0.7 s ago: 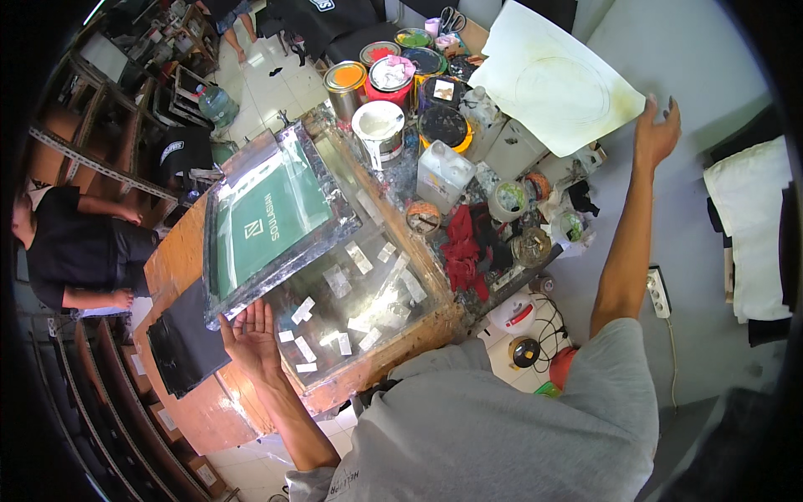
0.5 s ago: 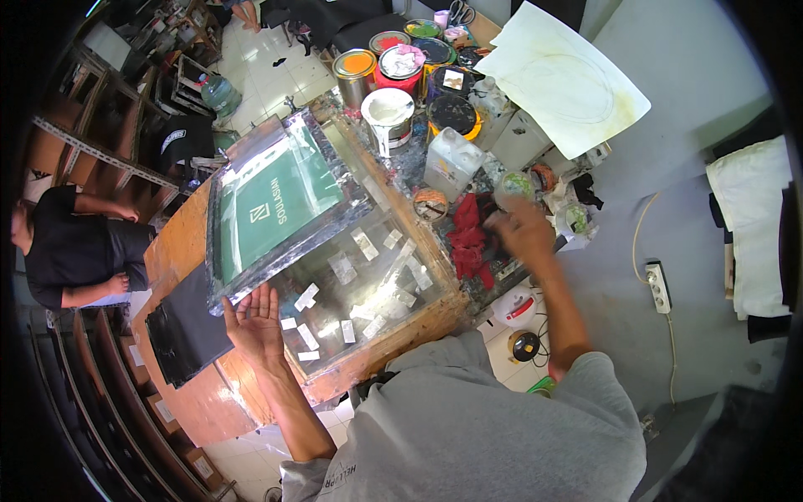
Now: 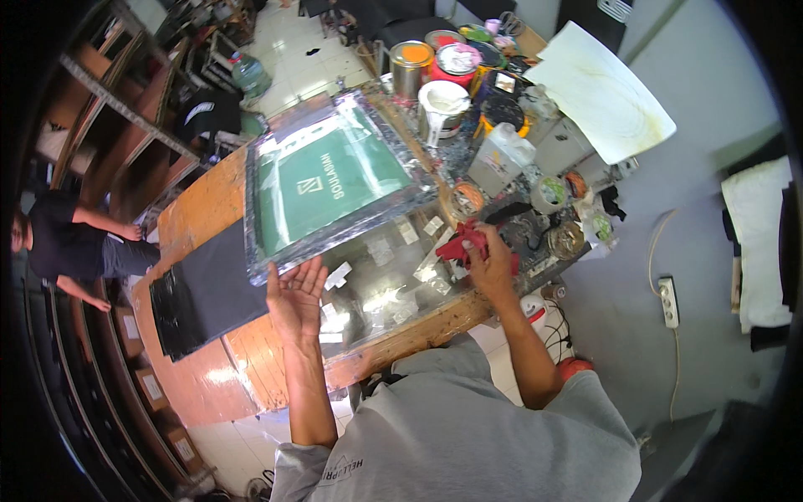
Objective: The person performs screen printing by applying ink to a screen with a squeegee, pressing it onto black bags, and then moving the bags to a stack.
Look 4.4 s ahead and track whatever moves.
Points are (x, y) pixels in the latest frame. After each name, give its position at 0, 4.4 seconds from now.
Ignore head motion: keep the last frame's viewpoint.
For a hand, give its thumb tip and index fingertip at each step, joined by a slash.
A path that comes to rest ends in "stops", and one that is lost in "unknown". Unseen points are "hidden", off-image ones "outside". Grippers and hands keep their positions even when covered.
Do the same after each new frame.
red rag: (464, 245) (354, 264)
right hand: (467, 244)/(475, 230) (378, 240)/(365, 228)

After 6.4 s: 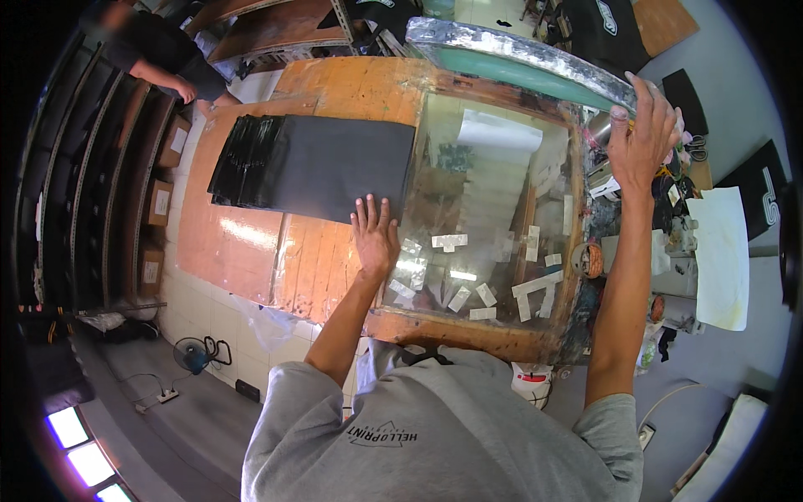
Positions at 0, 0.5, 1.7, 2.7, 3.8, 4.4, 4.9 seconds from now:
green screen printing frame: (527, 69) (526, 63) (564, 80) (553, 77) (551, 69) (526, 67) (543, 72)
black plastic bag: (345, 167) (348, 165) (520, 176) (461, 149) (500, 121) (439, 148) (489, 167)
left hand: (392, 219)/(383, 200) (372, 186)/(368, 181) (503, 223)/(496, 194) (396, 189)/(393, 183) (510, 188)/(512, 162) (398, 232)/(395, 219) (478, 217)/(469, 188)

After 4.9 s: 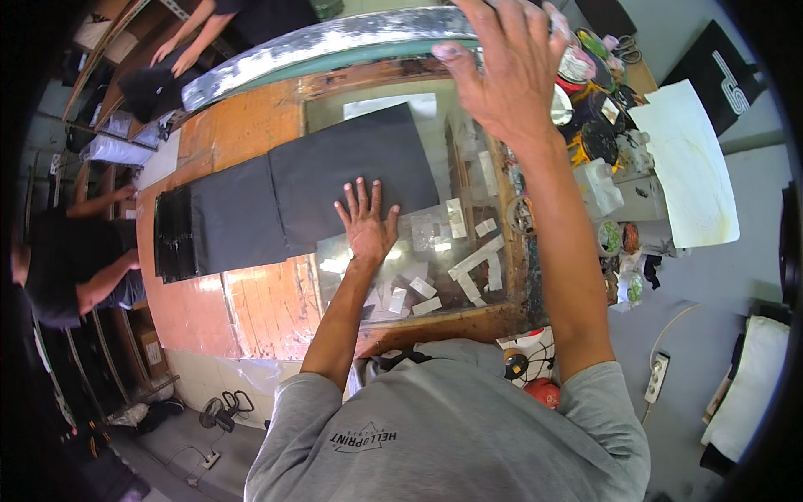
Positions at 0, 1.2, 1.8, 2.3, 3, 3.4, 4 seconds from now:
green screen printing frame: (345, 53) (346, 46) (347, 44) (346, 38) (388, 109) (390, 157) (392, 159)
black plastic bag: (354, 172) (397, 170) (396, 171) (396, 178) (398, 190) hidden hidden
left hand: (395, 208)/(375, 183) (427, 219)/(410, 188) (429, 220)/(408, 187) unknown
right hand: (444, 47)/outside (427, 35)/outside (428, 34)/outside (429, 34)/outside (499, 149)/(518, 120) (531, 240)/(536, 222) (388, 72)/(367, 51)

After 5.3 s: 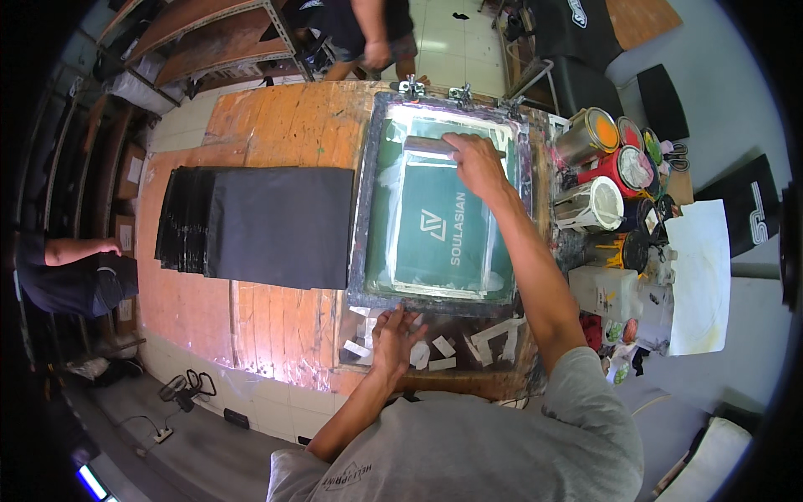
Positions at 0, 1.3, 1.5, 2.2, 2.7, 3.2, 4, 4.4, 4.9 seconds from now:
green screen printing frame: (445, 207) (442, 211) (440, 209) (446, 211) (434, 179) (478, 115) (462, 98) (463, 99) (458, 108)
wooden squeegee: (437, 149) (428, 266) (428, 214) (433, 274) (459, 137) (479, 87) (502, 27) (499, 33) (510, 50)
black plastic bag: (440, 246) (440, 246) (440, 246) (440, 246) (440, 246) (445, 229) (161, 155) stops
left hand: (399, 306)/(397, 312) (395, 298)/(394, 295) (394, 300)/(393, 297) (388, 302)/(396, 304) (330, 217)/(354, 209) (368, 217)/(359, 216) (349, 399)/(335, 391) (332, 300)/(319, 290) (350, 256)/(339, 242)
right hand: (458, 161)/(443, 143) (445, 267)/(428, 241) (445, 218)/(431, 192) (449, 279)/(436, 243) (485, 144)/(510, 131) outside/(544, 42) (514, 24)/(534, 10) (509, 29)/(530, 15) (499, 44)/(537, 60)

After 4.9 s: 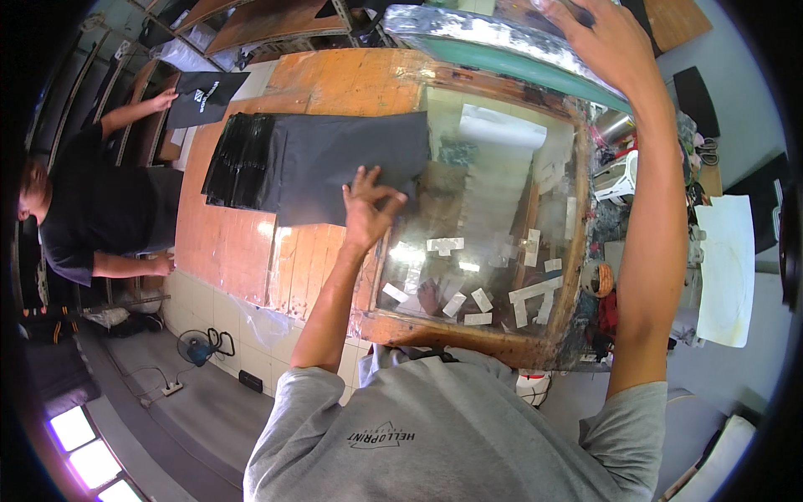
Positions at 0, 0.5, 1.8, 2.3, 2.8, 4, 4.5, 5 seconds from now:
green screen printing frame: (514, 50) (517, 59) (520, 55) (500, 160) (490, 166) (489, 169) (492, 169) (495, 164)
wooden squeegee: (552, 10) (503, 7) hidden (493, 192) (483, 118) (476, 174) (489, 102) (479, 200)
black plastic bag: (351, 166) (483, 169) (494, 183) hidden hidden hidden hidden hidden
left hand: (400, 201)/(391, 188) (513, 216)/(514, 189) (507, 240)/(501, 206) (445, 246)/(457, 244) (451, 253)/(451, 258) (447, 251)/(446, 252) (446, 255)/(446, 256) (453, 249)/(443, 253)
right hand: (544, 3)/(573, 21) (539, 3)/(556, 22) outside/(560, 18) (512, 204)/(513, 176) (504, 131)/(490, 120) (493, 180)/(481, 157) (505, 110)/(491, 86) (500, 215)/(483, 182)

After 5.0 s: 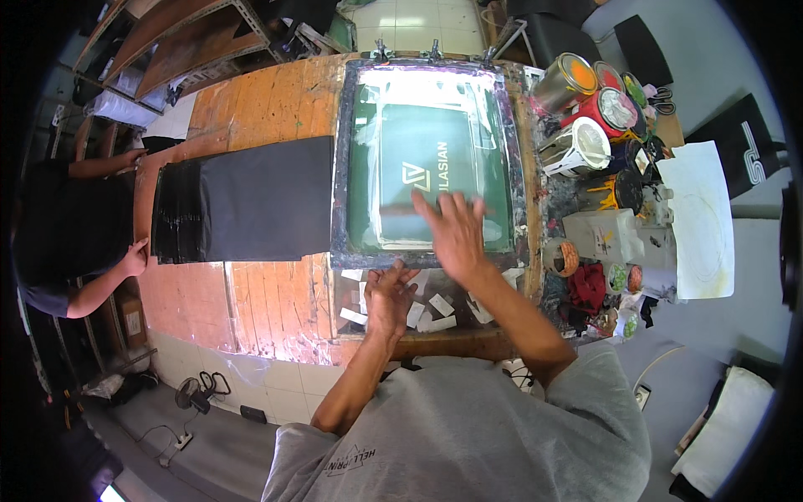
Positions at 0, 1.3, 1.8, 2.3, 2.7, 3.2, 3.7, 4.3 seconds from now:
green screen printing frame: (427, 163) (398, 24) (412, 37) (406, 46) (401, 51) (405, 45) (417, 52) (422, 52)
wooden squeegee: (414, 208) outside outside outside outside outside outside outside
black plastic bag: hidden (301, 183) (194, 182) (194, 182) (194, 182) hidden hidden hidden
black plastic bag: (266, 201) (266, 201) (266, 201) (272, 201) (285, 200) (429, 175) (429, 183) (428, 185)
left hand: (398, 263)/(390, 267) (230, 192)/(221, 197) (324, 234)/(315, 235) (318, 228)/(308, 227) (368, 216)/(350, 192) (481, 231)/(479, 203) (457, 230)/(441, 195) (454, 236)/(441, 203)
right hand: (440, 218)/(414, 189) outside outside outside outside outside outside outside

